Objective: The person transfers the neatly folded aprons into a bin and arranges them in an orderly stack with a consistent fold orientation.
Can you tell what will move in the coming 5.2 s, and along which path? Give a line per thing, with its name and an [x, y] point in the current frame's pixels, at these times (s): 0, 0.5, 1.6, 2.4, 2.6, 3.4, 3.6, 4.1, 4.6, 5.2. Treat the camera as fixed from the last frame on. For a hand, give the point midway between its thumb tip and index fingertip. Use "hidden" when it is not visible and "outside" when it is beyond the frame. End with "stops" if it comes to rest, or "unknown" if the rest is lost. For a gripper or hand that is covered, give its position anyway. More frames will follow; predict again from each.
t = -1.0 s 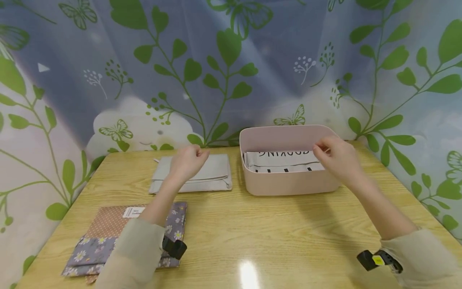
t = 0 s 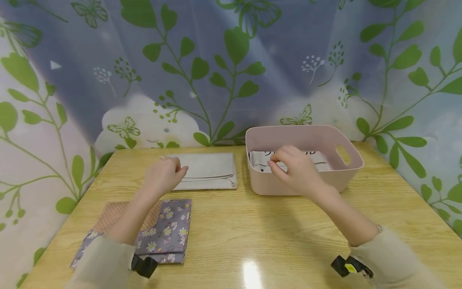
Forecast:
left hand: [185, 172] [173, 178] [138, 197] [113, 212] [111, 216] [110, 213] [112, 215] [110, 216] [109, 219] [114, 216]
right hand: [269, 162] [243, 177] [219, 204] [200, 212] [198, 212] [188, 216] [186, 217] [185, 217] [183, 222] [189, 218]

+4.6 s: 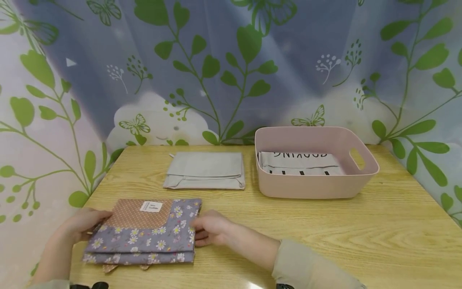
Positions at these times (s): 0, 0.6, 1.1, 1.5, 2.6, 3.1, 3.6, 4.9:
purple floral apron: [147, 230] [152, 227] [161, 222] [168, 218] [182, 208] [186, 205] [187, 202] [204, 178]
left hand: [119, 214] [124, 212] [132, 207] [136, 204] [147, 197] [150, 195] [150, 193] [161, 168]
right hand: [190, 221] [196, 217] [208, 209] [214, 205] [226, 192] [231, 187] [230, 185] [251, 162]

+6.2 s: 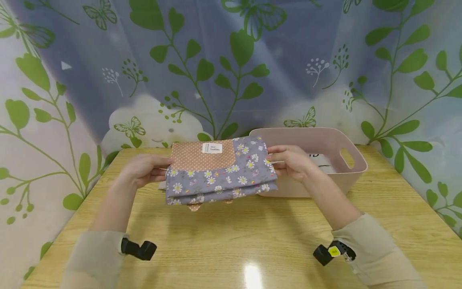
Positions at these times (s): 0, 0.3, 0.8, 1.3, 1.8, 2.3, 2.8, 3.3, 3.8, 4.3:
purple floral apron: [219, 170] [226, 170] [234, 167] [240, 163] [247, 161] [254, 160] [264, 158] [274, 156] [283, 156] [290, 154]
left hand: [176, 161] [183, 159] [192, 156] [197, 153] [204, 150] [210, 147] [220, 145] [230, 142] [238, 142] [245, 140]
right hand: [263, 155] [269, 154] [277, 152] [283, 149] [290, 148] [296, 148] [306, 147] [314, 144] [322, 144] [328, 142]

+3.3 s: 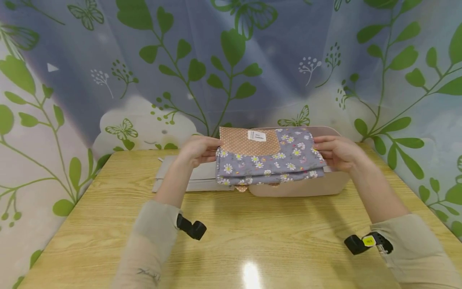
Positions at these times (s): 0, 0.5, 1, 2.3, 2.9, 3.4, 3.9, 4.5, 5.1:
purple floral apron: [269, 156] [277, 155] [284, 154] [298, 149] [300, 147] [302, 145] [299, 149] [293, 163] [293, 163]
left hand: [223, 143] [232, 143] [238, 141] [253, 136] [256, 134] [259, 132] [258, 134] [254, 137] [248, 142]
right hand: [308, 144] [315, 143] [321, 141] [332, 135] stops

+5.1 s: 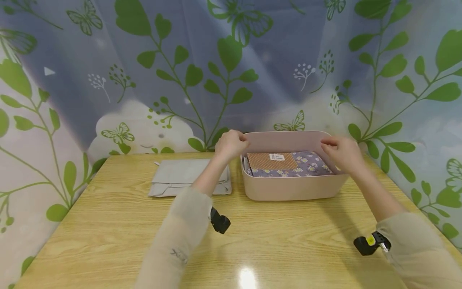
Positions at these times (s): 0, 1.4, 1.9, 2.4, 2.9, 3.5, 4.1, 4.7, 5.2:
left hand: [245, 145] [207, 153] [190, 158] [176, 161] [168, 163] [159, 164] [159, 167] [161, 171] [162, 170]
right hand: [317, 143] [288, 151] [265, 151] [246, 150] [228, 150] [217, 153] [216, 159] [223, 167] [226, 170]

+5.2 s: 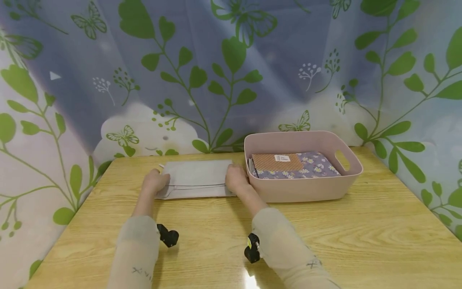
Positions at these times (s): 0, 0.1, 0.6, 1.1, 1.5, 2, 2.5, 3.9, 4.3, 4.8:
light gray apron: [197, 178] [197, 178] [196, 180] [192, 184] [188, 187] [182, 192] [178, 193] [173, 185] [176, 181] [187, 171]
left hand: [167, 172] [166, 173] [162, 178] [159, 182] [157, 185] [150, 187] [143, 187] [134, 179] [138, 174] [146, 164]
right hand: [231, 171] [231, 173] [232, 173] [232, 174] [225, 175] [219, 180] [217, 177] [215, 166] [217, 163] [230, 153]

